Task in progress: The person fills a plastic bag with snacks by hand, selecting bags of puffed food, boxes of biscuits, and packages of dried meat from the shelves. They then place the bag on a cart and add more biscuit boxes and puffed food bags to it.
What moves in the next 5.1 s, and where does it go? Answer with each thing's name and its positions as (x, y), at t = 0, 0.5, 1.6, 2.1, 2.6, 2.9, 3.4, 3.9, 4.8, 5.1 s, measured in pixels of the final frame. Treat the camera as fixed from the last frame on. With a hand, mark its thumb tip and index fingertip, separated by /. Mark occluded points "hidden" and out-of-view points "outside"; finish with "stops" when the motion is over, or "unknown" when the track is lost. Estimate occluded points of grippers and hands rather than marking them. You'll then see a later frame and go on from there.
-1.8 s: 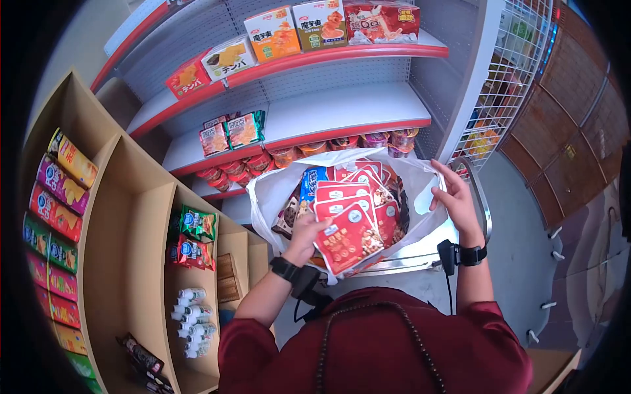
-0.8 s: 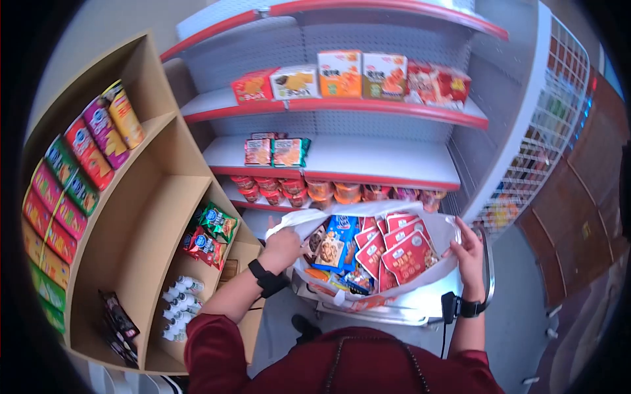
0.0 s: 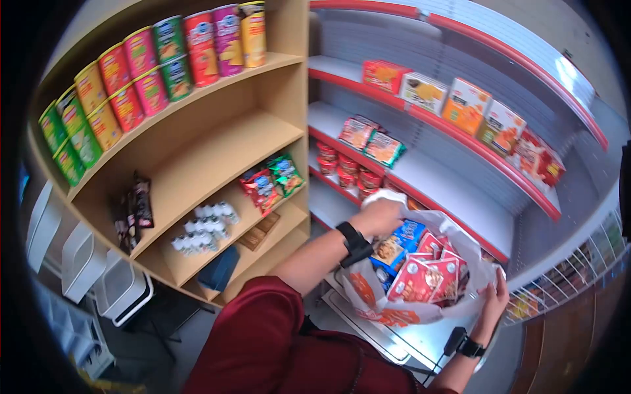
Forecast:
white plastic shopping bag with orange print: (419, 266) (414, 271) (409, 272) (409, 272) (409, 272) (409, 272) (411, 275) (418, 271) (413, 269) (408, 272)
pair of black dried meat packs: (142, 201) (142, 201) (142, 187) (155, 175) (197, 162) (309, 157) (426, 279) (450, 283) (431, 268) (431, 268)
bunch of black dried meat packs: (126, 223) (126, 223) (126, 223) (126, 223) (126, 223) (126, 223) (126, 223) (126, 223) (126, 223) (141, 208)
left hand: (402, 221)/(398, 214) (246, 215)/(243, 219) (147, 204)/(145, 192) (162, 202)/(152, 178) (195, 203)/(182, 174) (295, 221)/(279, 168) (384, 273)/(414, 279) (425, 268)/(443, 277) (143, 216)/(124, 208) (152, 214)/(135, 207)
right hand: (492, 284)/(500, 269) (498, 296)/(513, 285) (439, 339)/(463, 340) (430, 324)/(456, 321) (438, 327)/(463, 324) (456, 329)/(489, 332) (478, 322)/(480, 319) (476, 322)/(480, 318) (477, 296)/(487, 292) (463, 296)/(476, 290)

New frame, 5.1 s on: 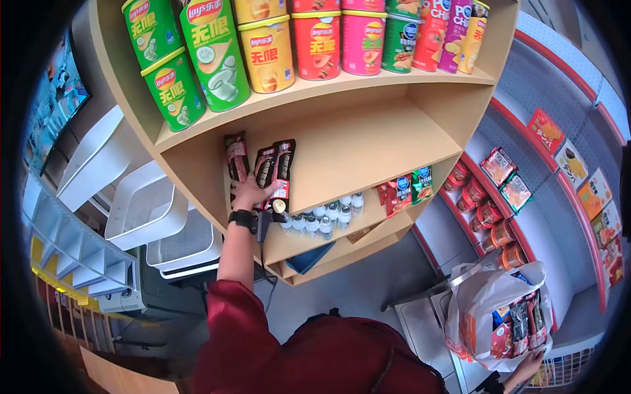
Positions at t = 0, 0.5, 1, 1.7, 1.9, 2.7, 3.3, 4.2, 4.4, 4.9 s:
white plastic shopping bag with orange print: (498, 317) (500, 316) (505, 315) (506, 364) (510, 331) (517, 322) (508, 309) (525, 322) (528, 324) (529, 325)
bunch of black dried meat packs: (260, 174) (286, 162) (311, 163) (579, 318) (563, 340) (542, 330) stops
left hand: (278, 188)/(249, 169) (287, 179)/(275, 150) (300, 182)/(308, 157) (539, 331)/(569, 308) (535, 339)/(557, 328) (526, 313)/(542, 313) (519, 257)/(516, 257) (565, 265)/(558, 271) (573, 242)/(563, 254) (569, 250)/(567, 255)
right hand: (536, 353)/(543, 350) (527, 360)/(532, 358) (523, 372)/(529, 368) (539, 377)/(542, 373) (538, 379)/(541, 376) (537, 352)/(548, 343) (527, 352)/(542, 341) (567, 338)/(565, 334) (578, 339)/(576, 338) (582, 333)/(579, 332)

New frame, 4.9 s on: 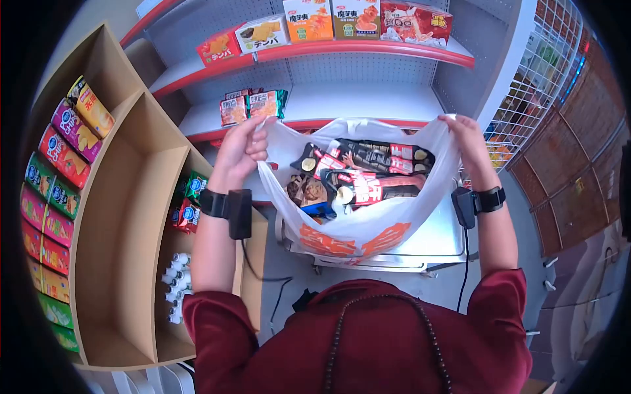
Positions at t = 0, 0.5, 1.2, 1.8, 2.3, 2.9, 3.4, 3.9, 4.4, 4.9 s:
left hand: (259, 118)/(273, 118) (284, 124)/(283, 129) (273, 116)/(271, 124) (261, 132)/(269, 134) (264, 159)/(264, 158) (267, 190)/(260, 174) (237, 227)/(236, 216) (215, 270)/(215, 263) (218, 315)/(217, 315) (235, 346)/(234, 347)
right hand: (446, 117)/(440, 120) (442, 129)/(437, 126) (445, 125)/(439, 117) (445, 145)/(439, 135) (440, 165)/(440, 157) (451, 177)/(450, 173) (448, 171)/(444, 168) (462, 191)/(467, 181) (447, 240)/(452, 232) (437, 262)/(447, 252)

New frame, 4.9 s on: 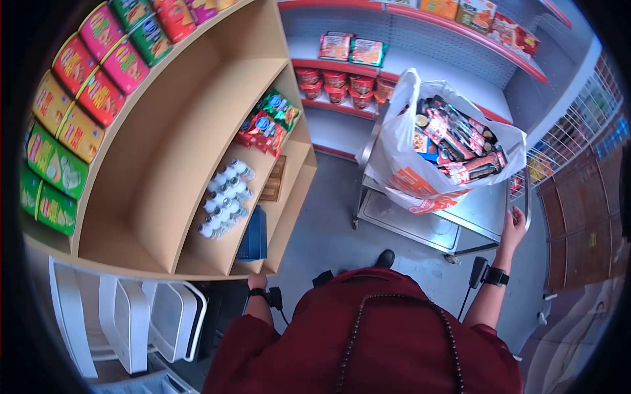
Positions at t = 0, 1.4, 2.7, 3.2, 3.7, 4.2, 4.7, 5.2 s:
white plastic shopping bag with orange print: (446, 144) (456, 144) (304, 252) (323, 261) stops
left hand: (262, 276)/(260, 277) outside (302, 289)/(300, 287) (301, 282)/(304, 284) (295, 269)/(295, 270) (302, 246)/(302, 247) (413, 176)/(405, 173) (379, 134)/(372, 131)
right hand: (507, 211)/(514, 206) (576, 56)/(562, 44) (313, 240)/(313, 231) (391, 249)/(396, 250) (351, 234)/(349, 230) (442, 218)/(441, 218) (453, 182)/(450, 172) (455, 114)/(455, 113)

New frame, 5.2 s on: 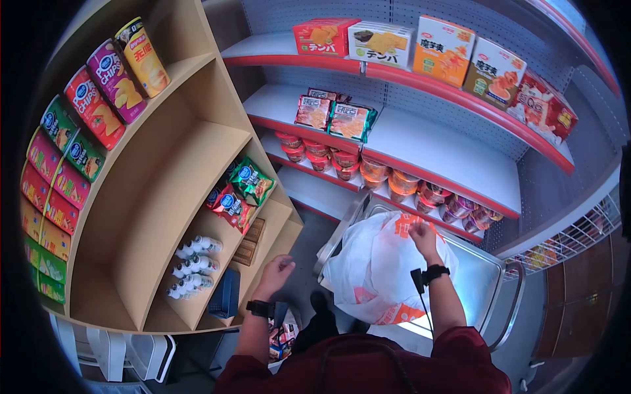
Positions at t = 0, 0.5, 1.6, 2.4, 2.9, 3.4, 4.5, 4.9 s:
bunch of dark red biscuit packs: (314, 110) (314, 110) (324, 105) (335, 110) (311, 141) (252, 305) (245, 339) (247, 345)
bunch of green biscuit packs: (351, 121) (351, 121) (372, 126) (425, 175) (455, 218) (390, 253) (262, 340) (256, 325)
left hand: (294, 266)/(291, 258) (304, 126)/(286, 114) (317, 98)/(321, 101) (329, 100)/(331, 99) (297, 144)/(301, 148) (246, 311)/(245, 304) (252, 343)/(248, 339) (248, 353)/(241, 350)
right hand: (411, 230)/(413, 227) (358, 130)/(377, 122) (380, 124)/(385, 124) (433, 186)/(440, 184) (464, 234)/(464, 227) (411, 259)/(404, 251) (270, 341)/(273, 335) (263, 333)/(268, 328)

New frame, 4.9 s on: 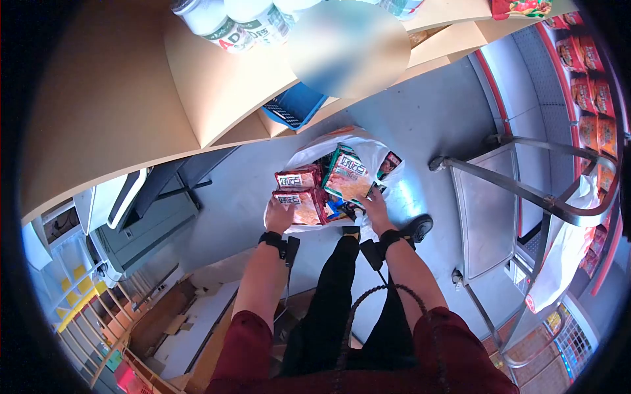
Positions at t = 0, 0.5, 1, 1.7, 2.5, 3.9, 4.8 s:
empty white plastic bag with orange print: (562, 246) (562, 246) (562, 246) (562, 246) (562, 246) (554, 286) (593, 313)
left hand: (292, 207)/(279, 196) (287, 244)/(282, 238) (284, 233)/(283, 226) (326, 227)/(320, 219) (550, 296)/(551, 281) (579, 332)/(588, 321) unknown
right hand: (356, 197)/(363, 186) (389, 155)/(389, 158) (379, 157)/(380, 155) (440, 255)/(441, 247) (553, 288)/(566, 279) (556, 318)/(558, 312) unknown

